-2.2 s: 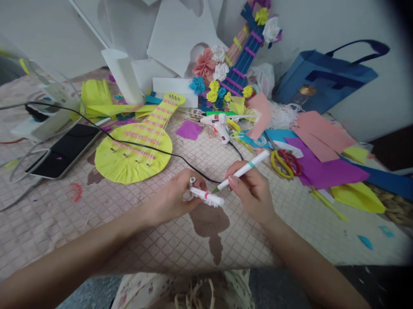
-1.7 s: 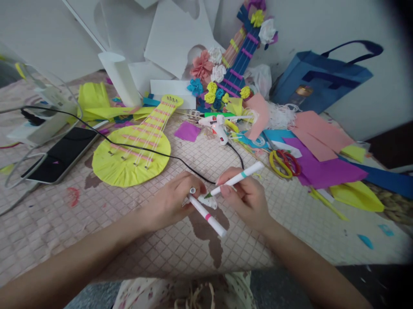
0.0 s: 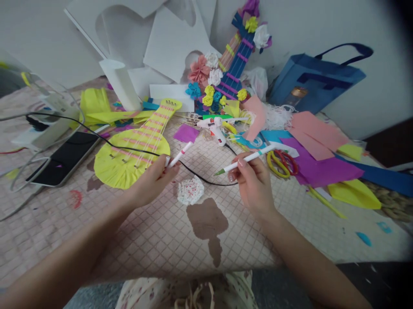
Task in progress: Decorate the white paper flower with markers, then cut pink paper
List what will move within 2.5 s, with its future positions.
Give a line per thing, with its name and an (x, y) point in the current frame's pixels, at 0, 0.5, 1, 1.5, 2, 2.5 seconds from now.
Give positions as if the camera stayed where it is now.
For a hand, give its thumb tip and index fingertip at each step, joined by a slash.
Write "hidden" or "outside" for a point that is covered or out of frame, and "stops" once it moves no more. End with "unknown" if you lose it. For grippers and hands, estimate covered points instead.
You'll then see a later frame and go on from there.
white marker with green tip and teal band: (245, 160) (231, 166) (223, 167) (215, 175) (209, 180) (207, 180)
white marker with pink band: (185, 177) (173, 150) (175, 163) (182, 171) (187, 179) (181, 168)
right hand: (239, 161)/(237, 163) (227, 166)/(224, 165) (222, 167)/(220, 167) (219, 174)/(212, 176) (207, 180)/(202, 182) (211, 176)/(205, 181)

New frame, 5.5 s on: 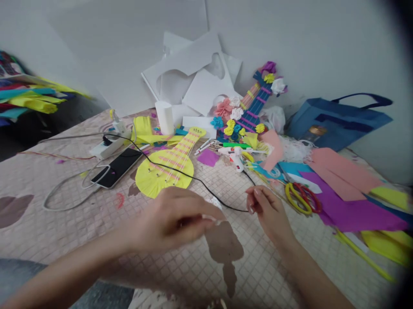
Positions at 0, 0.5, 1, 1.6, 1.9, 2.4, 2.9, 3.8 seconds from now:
left hand: (203, 220)/(211, 220) (172, 164)/(173, 166) (158, 140)/(161, 138) (146, 129)/(151, 129) (147, 137)/(151, 138) (128, 169)/(116, 156) unknown

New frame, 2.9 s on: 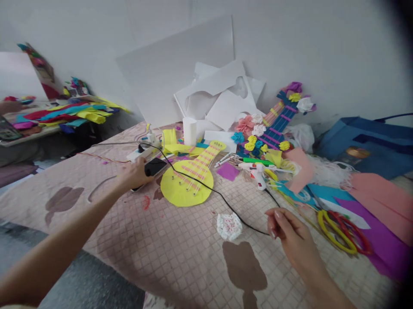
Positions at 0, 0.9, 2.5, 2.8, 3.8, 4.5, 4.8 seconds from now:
white foam block: (190, 131) (190, 131) (188, 127) (180, 120) (180, 125) stops
small yellow paper scrap: hidden hidden hidden hidden hidden (203, 134) (231, 170)
right hand: (275, 213)/(268, 215) (274, 212)/(267, 214) (284, 207)/(275, 213) (284, 207)/(276, 215) (284, 206)/(276, 216) (276, 208)/(266, 215) (259, 199)/(254, 197)

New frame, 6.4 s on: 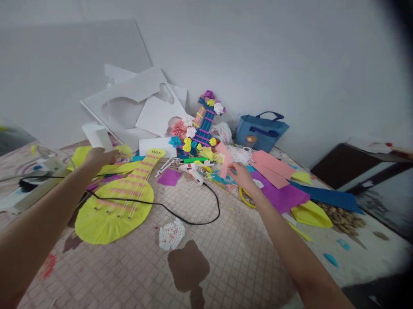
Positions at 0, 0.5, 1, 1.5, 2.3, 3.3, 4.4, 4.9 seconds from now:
notched pink paper piece: (225, 158) (236, 151) (232, 181) (227, 175) (230, 176) (227, 173) (200, 197) (215, 190)
right hand: (230, 171)/(228, 169) (239, 152)/(236, 157) (235, 176)/(237, 165) (231, 185)/(227, 182) (230, 180)/(232, 180) (233, 178)/(228, 178) (214, 205)/(206, 201) (232, 196)/(226, 192)

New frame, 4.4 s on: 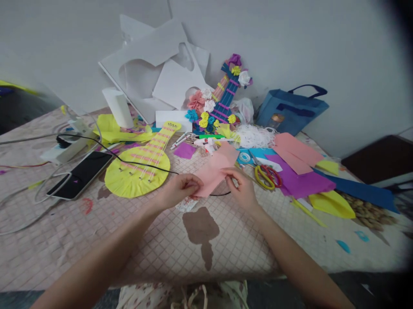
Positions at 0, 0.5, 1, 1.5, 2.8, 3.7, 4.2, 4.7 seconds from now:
white speckled paper flower: (187, 204) (192, 201) (192, 201) (183, 158) (177, 158) stops
notched pink paper piece: (214, 170) (230, 166) (241, 160) (242, 160) (228, 161) (216, 173) (213, 173) (211, 172)
scissors with yellow and red handles: (264, 174) (264, 174) (264, 174) (264, 174) (264, 174) (265, 173) (262, 174) (283, 167)
left hand: (201, 188)/(201, 186) (192, 216)/(204, 183) (190, 214)/(205, 186) (184, 168)/(190, 146) (217, 185)/(205, 170) (205, 179)/(204, 177) (203, 179)/(202, 176) (197, 177)/(200, 173)
right hand: (229, 178)/(221, 173) (249, 171)/(243, 167) (261, 168)/(256, 163) (258, 167)/(255, 161) (246, 169)/(240, 164) (264, 169)/(264, 169) (260, 173)/(266, 172) (277, 163)/(272, 166)

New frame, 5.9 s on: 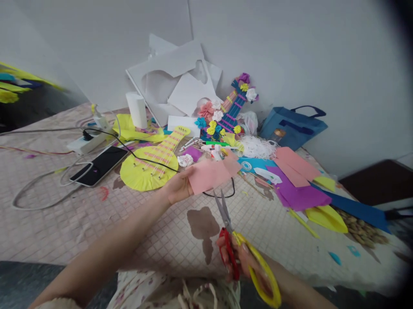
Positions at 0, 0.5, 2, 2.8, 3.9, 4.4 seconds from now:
scissors with yellow and red handles: (230, 235) (223, 225) (218, 214) (218, 213) (217, 203) (216, 203)
right hand: (236, 244)/(221, 246) (226, 235)/(216, 238) (216, 224)/(212, 226) (214, 224)/(215, 230) (217, 210)/(210, 217) (214, 211)/(213, 219)

